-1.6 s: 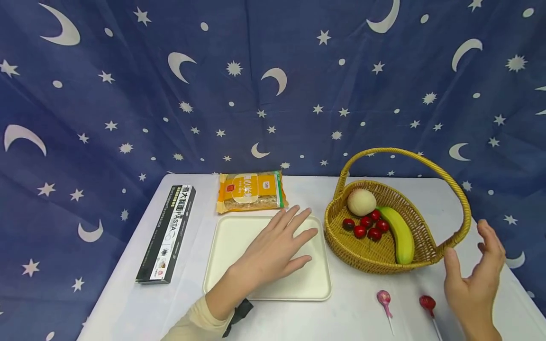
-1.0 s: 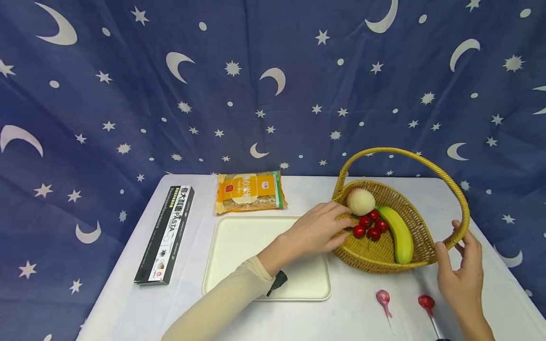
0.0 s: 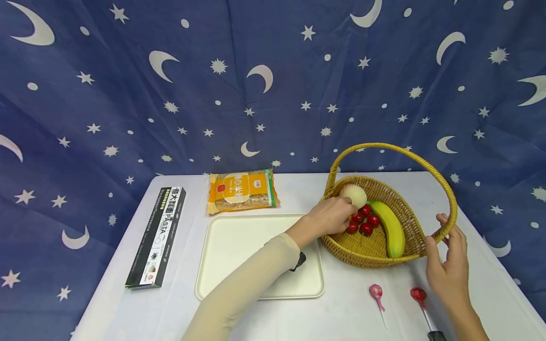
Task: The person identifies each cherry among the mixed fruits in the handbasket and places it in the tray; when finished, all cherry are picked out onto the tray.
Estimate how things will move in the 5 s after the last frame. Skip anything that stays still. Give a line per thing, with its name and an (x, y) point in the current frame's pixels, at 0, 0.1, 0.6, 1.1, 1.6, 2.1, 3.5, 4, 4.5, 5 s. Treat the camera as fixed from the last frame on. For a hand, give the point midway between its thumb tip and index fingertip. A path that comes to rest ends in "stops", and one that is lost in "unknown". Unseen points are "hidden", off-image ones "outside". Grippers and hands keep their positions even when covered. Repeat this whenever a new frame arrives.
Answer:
dark red cherry: hidden hidden hidden (356, 218) (351, 215) (348, 216) (278, 217) (243, 223) (234, 227) (231, 230)
left hand: (348, 219) (349, 220) (343, 226) (347, 225) (357, 220) (355, 220) (284, 220) (250, 223) (240, 228) (237, 230)

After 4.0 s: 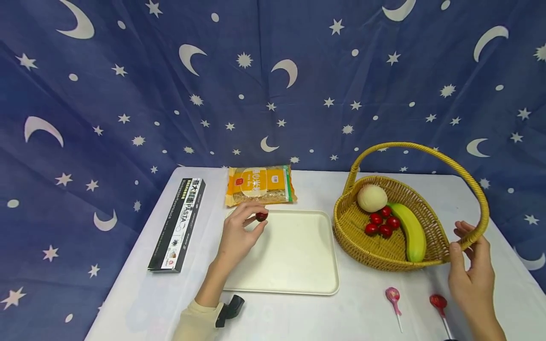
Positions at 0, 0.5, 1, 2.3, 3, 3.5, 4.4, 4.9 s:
dark red cherry: (261, 216) (252, 220) (249, 222) (250, 232) stops
left hand: (268, 217) (258, 221) (254, 223) (257, 228) (276, 220) (314, 216) (371, 220) (387, 229)

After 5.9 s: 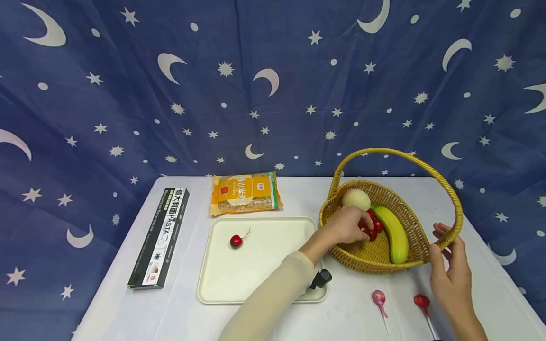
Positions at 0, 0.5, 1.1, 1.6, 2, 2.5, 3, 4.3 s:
red cherry: (363, 224) (363, 223) (346, 220) (313, 217) (283, 217) (263, 221) (262, 226) (263, 230)
left hand: (369, 234) (371, 225) (353, 221) (320, 217) (290, 218) (270, 221) (266, 225) (267, 230)

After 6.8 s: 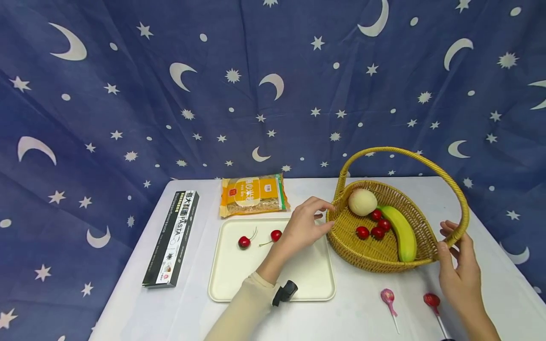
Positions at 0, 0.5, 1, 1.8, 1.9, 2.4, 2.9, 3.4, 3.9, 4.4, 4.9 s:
red cherry: (363, 232) (363, 232) (363, 232) (368, 229) (368, 229) (369, 228) (368, 219) (357, 214) (322, 215) (301, 217) (298, 219)
left hand: (333, 217) (351, 219) (366, 221) (371, 233) (369, 234) (369, 234) (373, 222) (363, 217) (327, 217) (305, 219) (302, 221)

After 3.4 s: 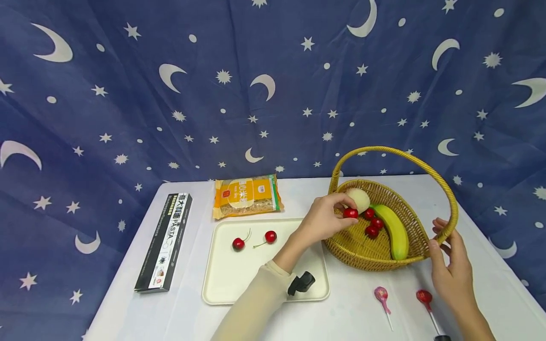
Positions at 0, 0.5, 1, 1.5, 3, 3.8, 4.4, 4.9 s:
red cherry: (350, 213) (315, 215) (294, 217) (292, 220) (295, 231) stops
left hand: (356, 216) (320, 217) (299, 219) (296, 222) (300, 233) (299, 237) (301, 233) (310, 221)

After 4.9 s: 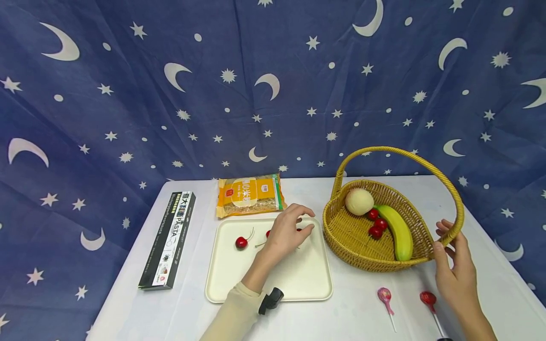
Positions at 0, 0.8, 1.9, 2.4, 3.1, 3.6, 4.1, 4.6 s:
red cherry: (375, 232) (375, 232) (375, 232) (377, 234) (379, 229) (379, 225) (376, 225) (361, 224)
left hand: (313, 221) (354, 218) (382, 235) (376, 240) (383, 235) (386, 230) (383, 230) (369, 226)

